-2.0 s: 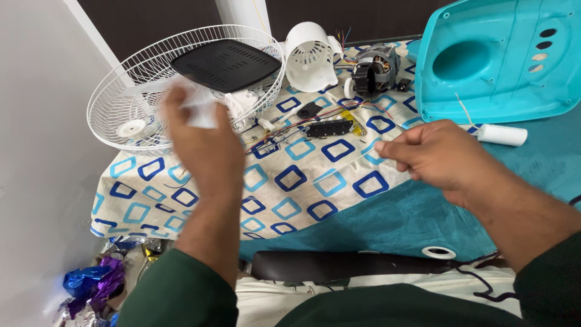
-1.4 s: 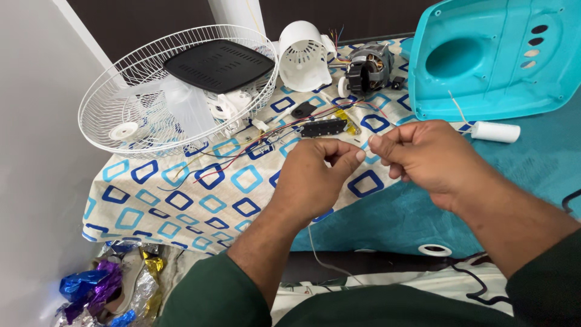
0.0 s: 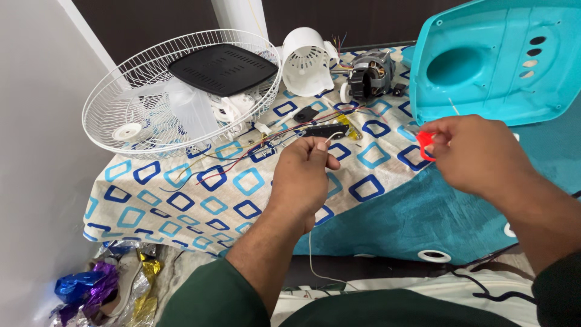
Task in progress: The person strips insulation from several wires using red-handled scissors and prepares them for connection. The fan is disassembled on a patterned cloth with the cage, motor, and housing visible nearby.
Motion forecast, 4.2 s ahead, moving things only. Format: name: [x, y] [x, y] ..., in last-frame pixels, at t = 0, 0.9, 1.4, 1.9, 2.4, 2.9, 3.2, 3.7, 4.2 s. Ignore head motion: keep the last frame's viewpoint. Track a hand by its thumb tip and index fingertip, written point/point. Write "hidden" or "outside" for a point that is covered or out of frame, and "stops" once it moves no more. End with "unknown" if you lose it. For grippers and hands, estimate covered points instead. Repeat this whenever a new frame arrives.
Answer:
red-handled scissors: [424, 143] [365, 176] [369, 170] [372, 171] [372, 171] [372, 174] [375, 172] stops
white wire: [310, 238] [318, 236] [312, 235] [354, 128] [353, 130] [304, 237] [304, 235] [309, 228] [348, 133]
left hand: [323, 142]/[334, 148] [347, 129]/[349, 131] [353, 139]/[353, 138] [354, 134]/[358, 137] [355, 137]/[356, 145] [349, 141]/[354, 150] [348, 143]/[352, 147] stops
right hand: [436, 147]/[430, 134] [365, 182]/[345, 185] [360, 182]/[357, 188] [373, 185]/[363, 180] [364, 190]/[365, 189] [359, 192]/[362, 194] [361, 190]/[369, 192] [361, 191]/[372, 195] [362, 191]/[368, 192]

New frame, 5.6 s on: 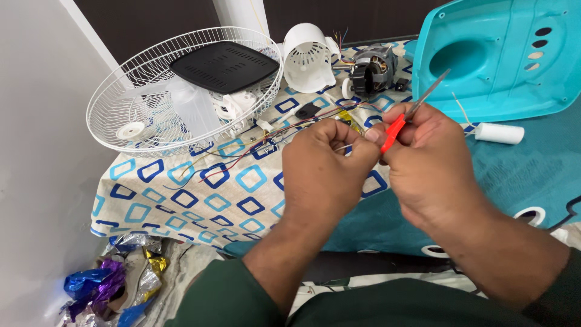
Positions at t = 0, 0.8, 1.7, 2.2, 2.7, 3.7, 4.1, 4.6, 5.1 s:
red-handled scissors: [401, 122] [397, 120] [373, 162] [377, 160] [378, 161] [378, 160] [379, 159] [392, 131] [400, 116]
white wire: [343, 147] [332, 231] [314, 234] [320, 231] [327, 141] [328, 144] [330, 142] [322, 222] [338, 144]
left hand: [374, 139]/[357, 155] [344, 127]/[351, 140] [346, 127]/[349, 140] [349, 129]/[353, 136] [348, 134]/[347, 135] [350, 134]/[349, 136] [351, 134]/[350, 135] [353, 131]/[356, 139] [368, 136]/[358, 151]
right hand: [372, 134]/[386, 117] [379, 134]/[381, 124] [363, 184]/[357, 164] [370, 181]/[360, 164] [373, 185]/[365, 164] [372, 184]/[367, 165] [375, 184]/[368, 165] [376, 138]/[368, 131] [369, 129]/[384, 113]

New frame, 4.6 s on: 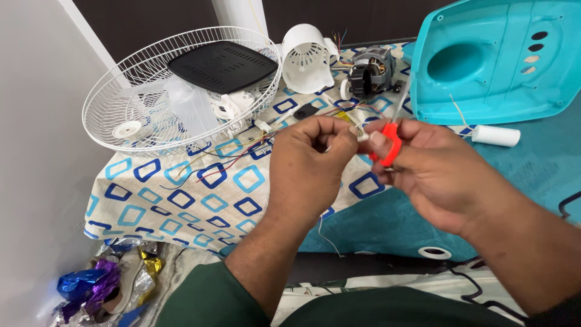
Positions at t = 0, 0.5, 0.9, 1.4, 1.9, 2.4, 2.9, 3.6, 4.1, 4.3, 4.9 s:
red-handled scissors: [391, 132] [399, 117] [402, 116] [418, 114] [403, 137] [400, 137] [397, 142] hidden hidden hidden hidden
white wire: [321, 223] [338, 145] [341, 145] [311, 232] [323, 230] [319, 232] [317, 234] [327, 231] [325, 234] [328, 233] [337, 155]
left hand: [353, 132]/[355, 140] [368, 138]/[357, 152] [370, 131]/[351, 151] [324, 127]/[326, 135] [327, 136]/[335, 145] [327, 137]/[333, 145] [328, 139]/[333, 146] [344, 138]/[354, 151] [363, 146]/[364, 155] [365, 146]/[368, 156] [361, 150]/[357, 154]
right hand: [375, 140]/[367, 132] [369, 131]/[384, 115] [371, 132]/[385, 116] [412, 126]/[428, 106] [418, 144]/[417, 145] [411, 143]/[413, 140] [407, 139]/[410, 138] [356, 143]/[347, 136] [363, 125]/[381, 143] [384, 102]/[383, 150] [359, 129]/[360, 154]

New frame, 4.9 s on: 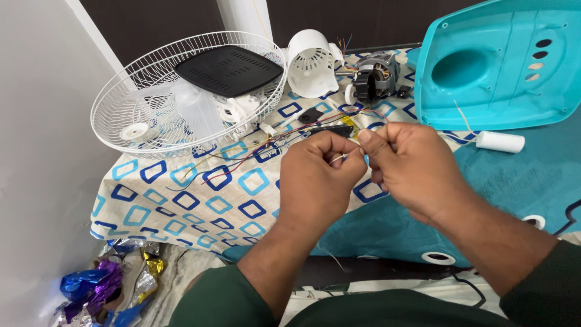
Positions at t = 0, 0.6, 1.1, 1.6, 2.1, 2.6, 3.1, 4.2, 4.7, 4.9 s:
white wire: [338, 159] [324, 236] [339, 161] [325, 238] [342, 166] [323, 244] [352, 211] [298, 152] [294, 138] [287, 128]
left hand: [360, 153]/[357, 157] [353, 153]/[356, 157] [365, 158]/[363, 162] [366, 152]/[368, 161] [371, 162]/[367, 168] [369, 159]/[370, 170] [302, 124]/[302, 136] [191, 195]/[191, 195] [186, 173]/[189, 175] [188, 167]/[186, 169]
right hand: [359, 133]/[360, 157] [377, 142]/[373, 134] [378, 138]/[380, 164] [371, 144]/[375, 148] [377, 134]/[381, 170] [377, 142]/[370, 159] [340, 180]/[326, 193] [394, 115]/[389, 124] [389, 99]/[387, 101] [367, 94]/[365, 89]

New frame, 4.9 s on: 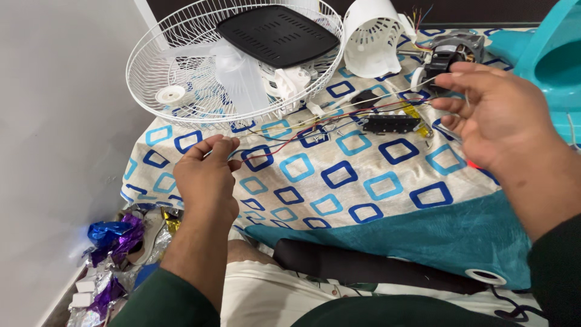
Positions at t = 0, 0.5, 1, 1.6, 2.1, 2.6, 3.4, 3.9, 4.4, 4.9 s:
white wire: [350, 108] [336, 115] [333, 116] [334, 119] [341, 121] stops
dark blue wire: [298, 137] [298, 137] [285, 140] [285, 142] [282, 143] [279, 140] [272, 139] [228, 141] [281, 140] [301, 147]
left hand: [228, 137]/[225, 137] [213, 158]/[203, 152] [215, 161]/[217, 165] [216, 152]/[222, 157] [226, 148]/[229, 153] [233, 133]/[232, 127] [204, 126]/[213, 127] [130, 134]/[139, 137] [260, 133]/[265, 132] [299, 150]/[293, 150]
right hand: [458, 77]/[455, 70] [425, 101]/[436, 88] [411, 93]/[426, 64] [392, 128]/[401, 103] [384, 142]/[393, 129] [384, 145]/[392, 133] [318, 195]/[311, 143] [318, 192]/[314, 144] [316, 196]/[311, 144] [315, 201]/[311, 144]

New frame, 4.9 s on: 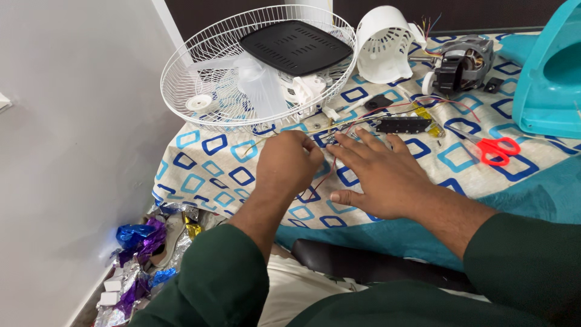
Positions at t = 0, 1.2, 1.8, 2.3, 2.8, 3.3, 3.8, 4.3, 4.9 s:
red-handled scissors: [488, 146] [488, 146] [488, 146] [488, 146] [493, 144] [502, 137] [448, 155] [431, 158] [434, 160]
dark blue wire: [320, 147] [282, 178] [392, 254] [437, 249] [385, 209] [382, 202] [362, 197] stops
left hand: [317, 150]/[311, 151] [272, 141]/[273, 151] [389, 154]/[387, 169] [433, 138]/[448, 143] [443, 128]/[439, 135] [425, 117]/[434, 113] [428, 118]/[427, 120] [429, 126]/[430, 126] [431, 123]/[429, 131]
right hand: [334, 199]/[329, 145] [349, 163]/[358, 119] [495, 110]/[465, 116] [455, 194]/[458, 205] [501, 154]/[507, 133] [518, 138]/[510, 116] [450, 156]/[441, 159] [432, 155]/[422, 171] [430, 164]/[424, 173]

